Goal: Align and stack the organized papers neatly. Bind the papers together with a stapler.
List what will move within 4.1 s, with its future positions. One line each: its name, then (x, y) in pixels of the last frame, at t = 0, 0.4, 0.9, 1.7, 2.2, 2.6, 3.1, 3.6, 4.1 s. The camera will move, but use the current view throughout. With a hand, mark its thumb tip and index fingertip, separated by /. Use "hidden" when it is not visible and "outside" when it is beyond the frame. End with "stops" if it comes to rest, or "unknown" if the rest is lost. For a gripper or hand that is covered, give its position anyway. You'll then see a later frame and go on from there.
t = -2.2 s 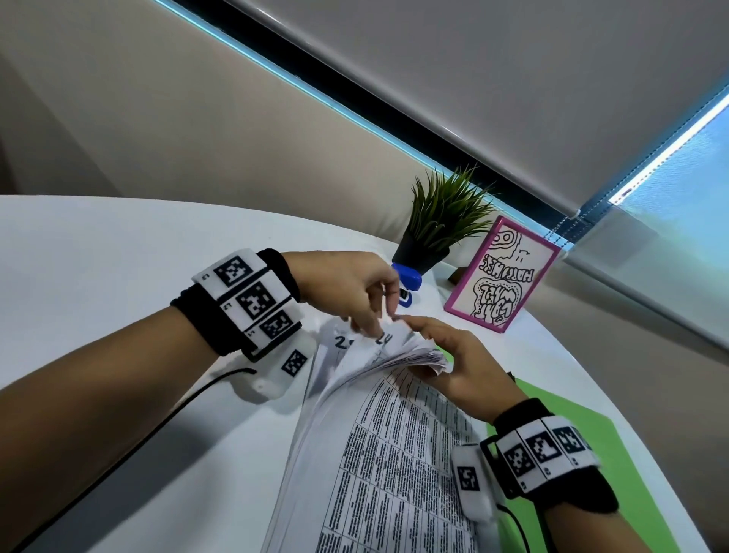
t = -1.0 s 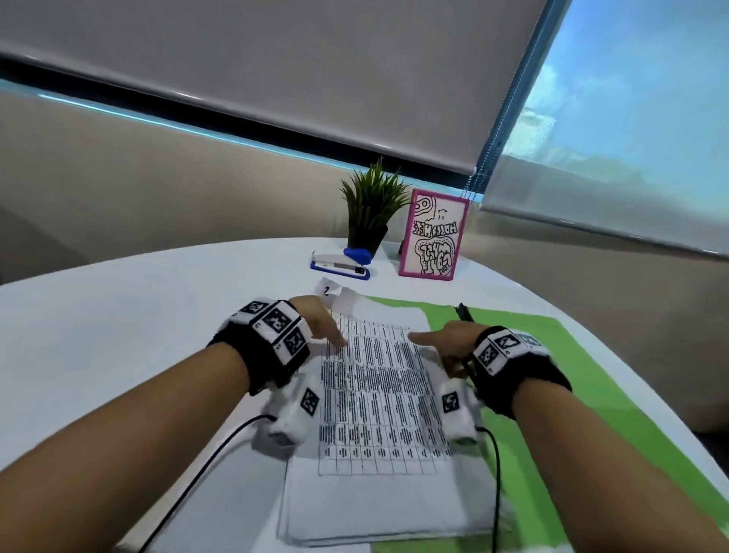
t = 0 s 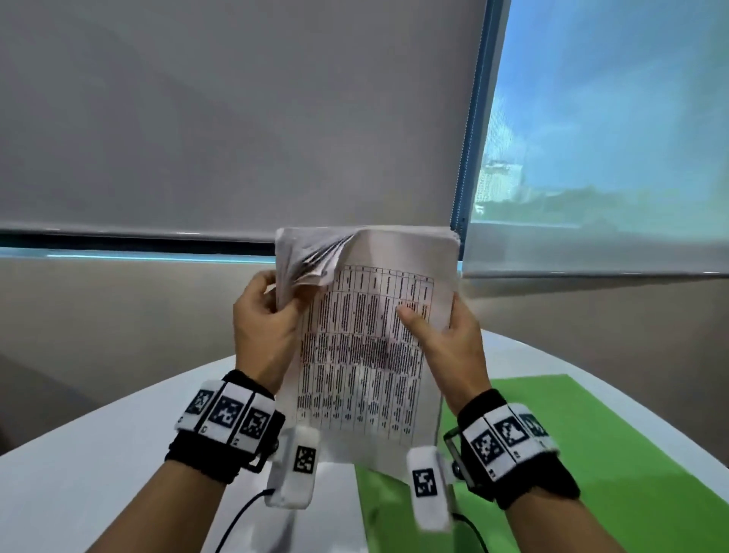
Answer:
stack of printed papers: (362, 351) (364, 352) (361, 351) (359, 340) (356, 344) (367, 360) (361, 485) (361, 484) (355, 481)
blue and white stapler: (334, 360) (334, 360) (334, 360) (334, 360) (334, 360) (334, 360) (334, 360) (317, 356) (323, 343)
left hand: (316, 281)/(301, 275) (310, 233)/(316, 259) (300, 234)/(309, 238) (296, 214)/(300, 231) (304, 222)/(302, 268) (297, 239)/(299, 247) (307, 398)/(310, 399) (316, 392)/(314, 394) (313, 383)/(311, 386)
right hand: (401, 307)/(418, 288) (410, 251)/(419, 215) (408, 258)/(419, 219) (396, 266)/(422, 237) (399, 252)/(403, 216) (404, 225)/(415, 212) (385, 389)/(384, 384) (324, 360)/(322, 337) (325, 351)/(332, 336)

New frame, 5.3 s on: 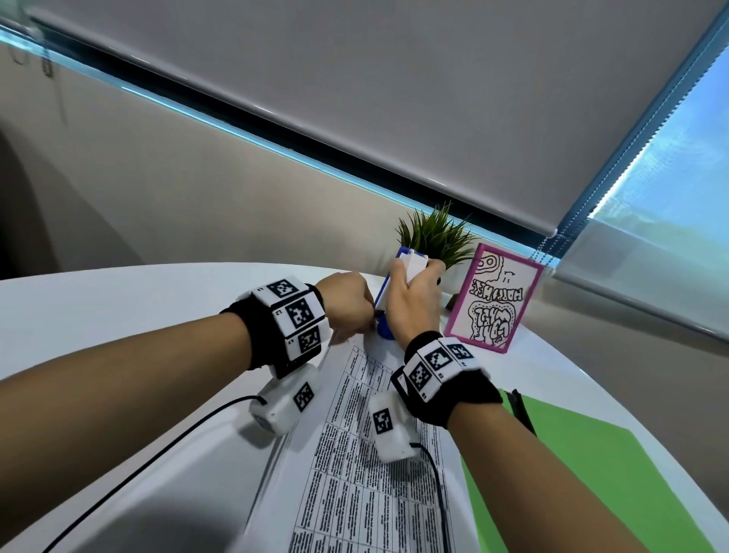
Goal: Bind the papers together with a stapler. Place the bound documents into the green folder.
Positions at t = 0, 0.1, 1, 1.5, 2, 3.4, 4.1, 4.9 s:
stack of printed papers: (370, 462) (365, 461) (364, 450) (368, 438) (373, 438) (681, 393) (632, 388) (630, 409)
blue and white stapler: (394, 291) (395, 293) (397, 302) (371, 323) hidden (366, 317) stops
left hand: (360, 322)/(360, 333) (365, 321)/(361, 330) (382, 319)/(374, 317) (337, 341)/(355, 336) (353, 301)/(349, 307) (671, 358)/(644, 335) (612, 416)/(596, 416) outside
right hand: (399, 256)/(414, 262) (407, 262)/(418, 269) (418, 262)/(408, 287) (336, 303)/(347, 300) (459, 295)/(477, 283) (702, 365)/(676, 375) (698, 419)/(709, 394) (683, 488)/(672, 463)

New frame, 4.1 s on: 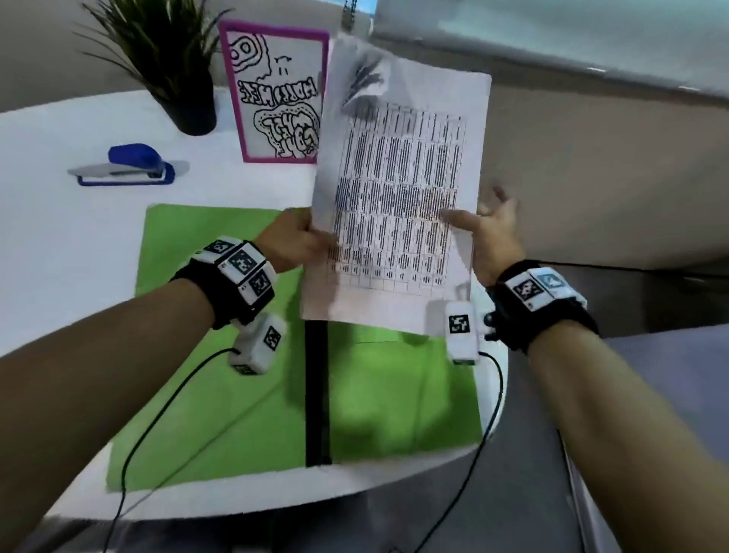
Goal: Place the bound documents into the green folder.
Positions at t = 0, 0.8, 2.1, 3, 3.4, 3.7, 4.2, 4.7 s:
stack of printed papers: (396, 196) (425, 205) (431, 239) (394, 271) (389, 272) (386, 307) stops
green folder: (310, 342) (310, 342) (299, 334) (301, 324) (303, 329) (301, 331) (303, 330) (313, 325)
left hand: (344, 239)/(342, 237) (396, 354)/(391, 340) (395, 341)/(384, 340) (331, 339)/(320, 328) (315, 334)/(317, 331) (318, 330)/(320, 328) (317, 331)/(320, 329) (136, 300)/(95, 298)
right hand: (443, 220)/(481, 185) (443, 269)/(440, 251) (458, 300)/(445, 290) (442, 292)/(453, 281) (390, 191)/(389, 180) (380, 229)/(380, 228) (400, 238)/(400, 221) (425, 298)/(445, 314)

